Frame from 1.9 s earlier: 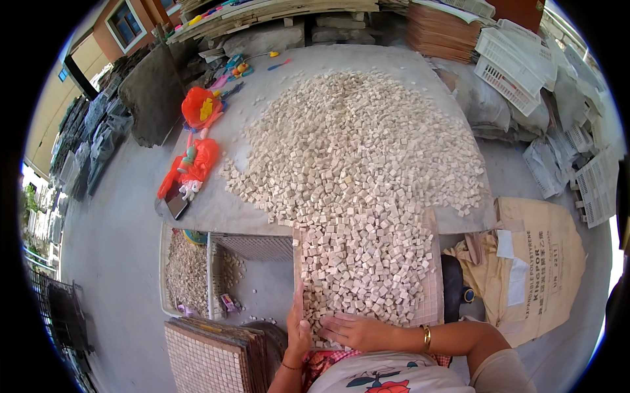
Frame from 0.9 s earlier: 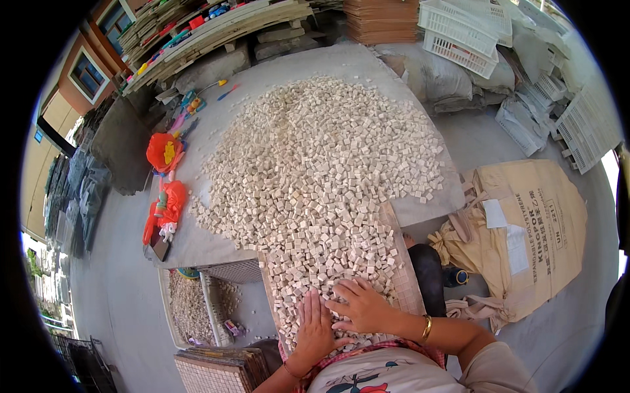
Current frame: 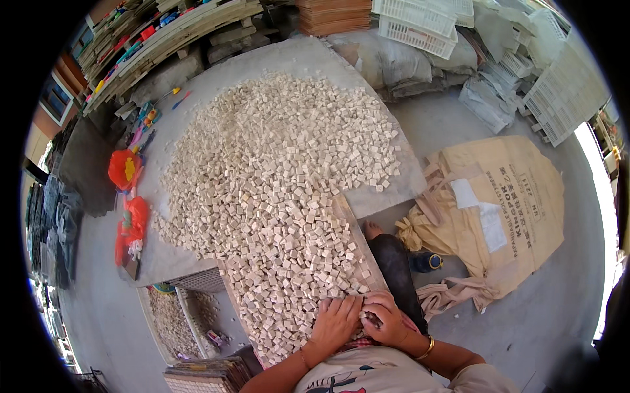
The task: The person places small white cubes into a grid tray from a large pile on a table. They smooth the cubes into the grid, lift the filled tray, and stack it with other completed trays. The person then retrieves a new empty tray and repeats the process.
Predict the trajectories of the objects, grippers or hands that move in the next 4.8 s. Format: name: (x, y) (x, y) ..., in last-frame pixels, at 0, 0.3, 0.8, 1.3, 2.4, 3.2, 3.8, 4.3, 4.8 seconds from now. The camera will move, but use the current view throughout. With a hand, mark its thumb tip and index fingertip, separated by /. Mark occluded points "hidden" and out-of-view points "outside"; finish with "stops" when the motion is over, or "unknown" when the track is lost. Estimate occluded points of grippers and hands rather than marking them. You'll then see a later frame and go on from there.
batch of small white cubes: (295, 287) (297, 287) (300, 285) (300, 287) (305, 282) (305, 283) (298, 278) (300, 273) (304, 273)
left hand: (356, 321)/(358, 297) (346, 341)/(354, 325) (325, 346)/(317, 327) (346, 312)/(325, 279) (294, 223)/(271, 201) (312, 244)/(301, 217) (332, 321)/(322, 292) (359, 334)/(350, 295) (357, 328)/(357, 298)
right hand: (363, 319)/(364, 309) (362, 332)/(354, 320) (331, 346)/(323, 340) (320, 273)/(317, 256) (291, 208)/(293, 182) (306, 241)/(307, 216) (333, 312)/(330, 291) (370, 327)/(362, 322) (367, 335)/(366, 319)

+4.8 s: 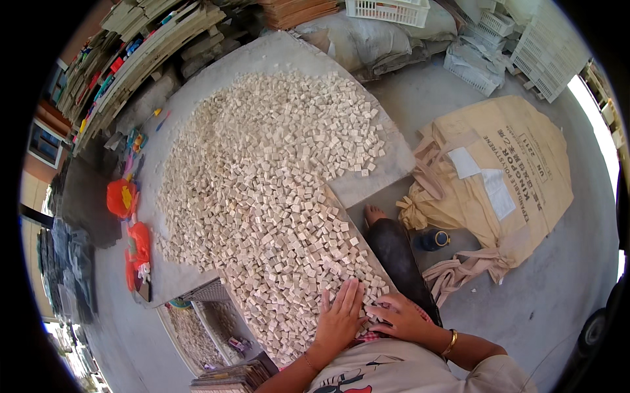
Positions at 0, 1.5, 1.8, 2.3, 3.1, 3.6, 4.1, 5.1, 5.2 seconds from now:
batch of small white cubes: (305, 270) (302, 285) (307, 287) (307, 290) (308, 290) (300, 249) stops
left hand: (365, 320)/(359, 290) (307, 300)/(286, 274) (286, 349)/(250, 330) (277, 280)/(249, 262) (266, 269)/(237, 247) (269, 269)/(244, 241) (261, 274)/(237, 247) unknown
right hand: (374, 327)/(370, 311) (305, 287)/(292, 262) (319, 346)/(297, 322) (284, 300)/(272, 280) (354, 233)/(349, 212) (399, 242)/(395, 245) (408, 269)/(406, 272) (376, 305)/(376, 307) (377, 308)/(377, 310)

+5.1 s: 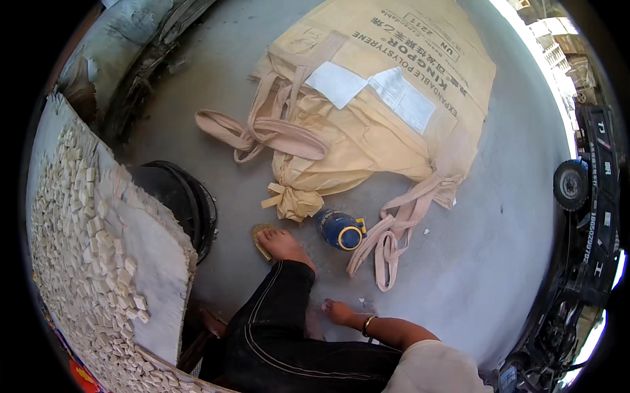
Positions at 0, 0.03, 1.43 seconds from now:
right hand: (323, 309)/(324, 307) (326, 310)/(329, 310) (310, 288)/(311, 280)

